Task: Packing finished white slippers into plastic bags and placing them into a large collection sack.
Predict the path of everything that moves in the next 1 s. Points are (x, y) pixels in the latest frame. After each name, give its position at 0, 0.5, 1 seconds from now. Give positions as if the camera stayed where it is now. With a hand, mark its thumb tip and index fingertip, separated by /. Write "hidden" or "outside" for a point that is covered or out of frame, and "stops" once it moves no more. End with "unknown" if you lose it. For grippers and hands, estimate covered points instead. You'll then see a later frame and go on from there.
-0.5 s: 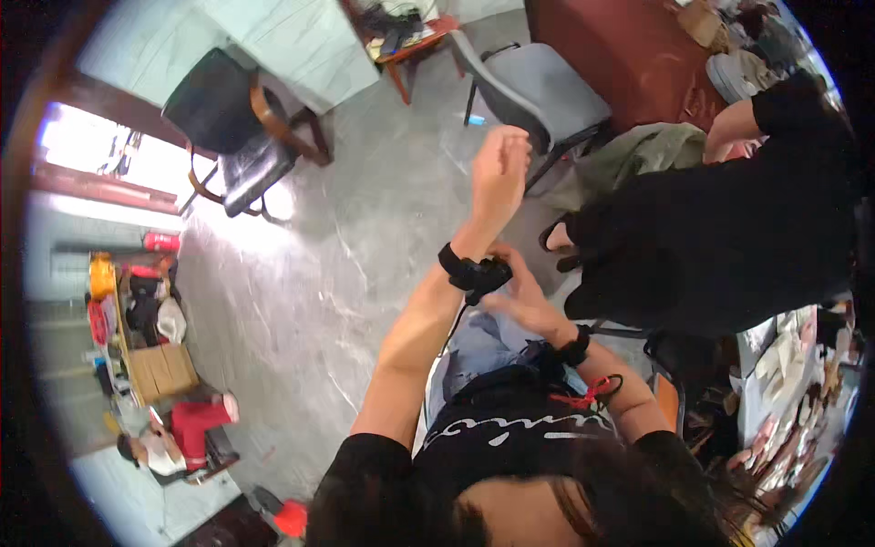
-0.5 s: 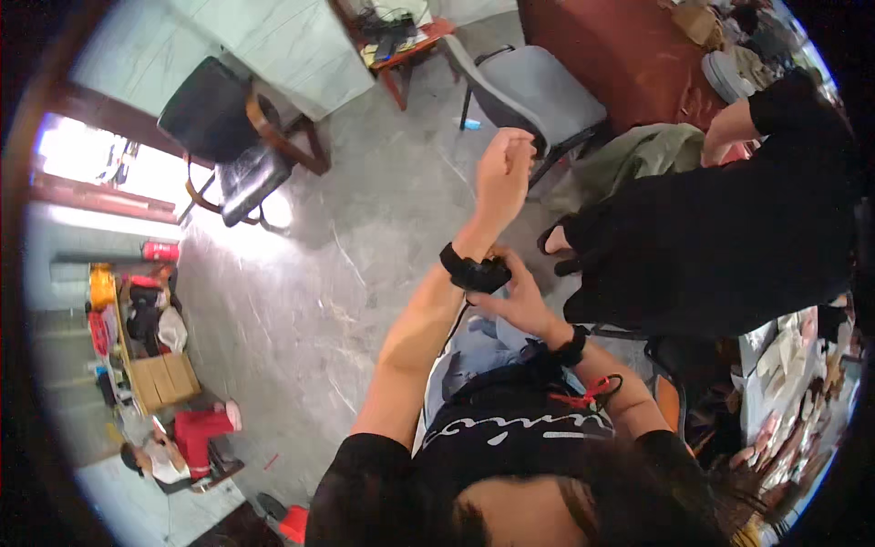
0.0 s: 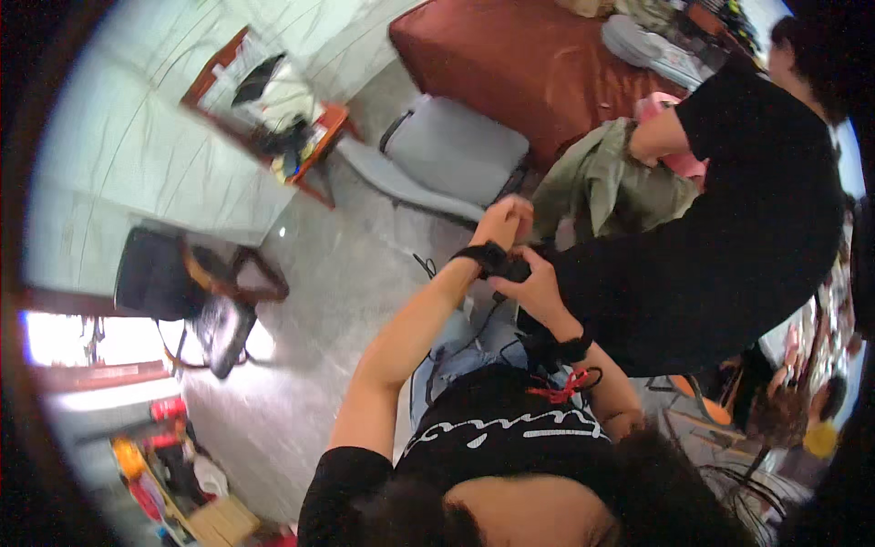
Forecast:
black strap-on wrist camera: (506, 264) (527, 268) (497, 242)
left hand: (521, 218)/(531, 215) (491, 271)/(510, 255) (487, 224)/(514, 207)
right hand: (498, 282)/(511, 260) (513, 279)/(532, 272) (492, 261)/(517, 243)

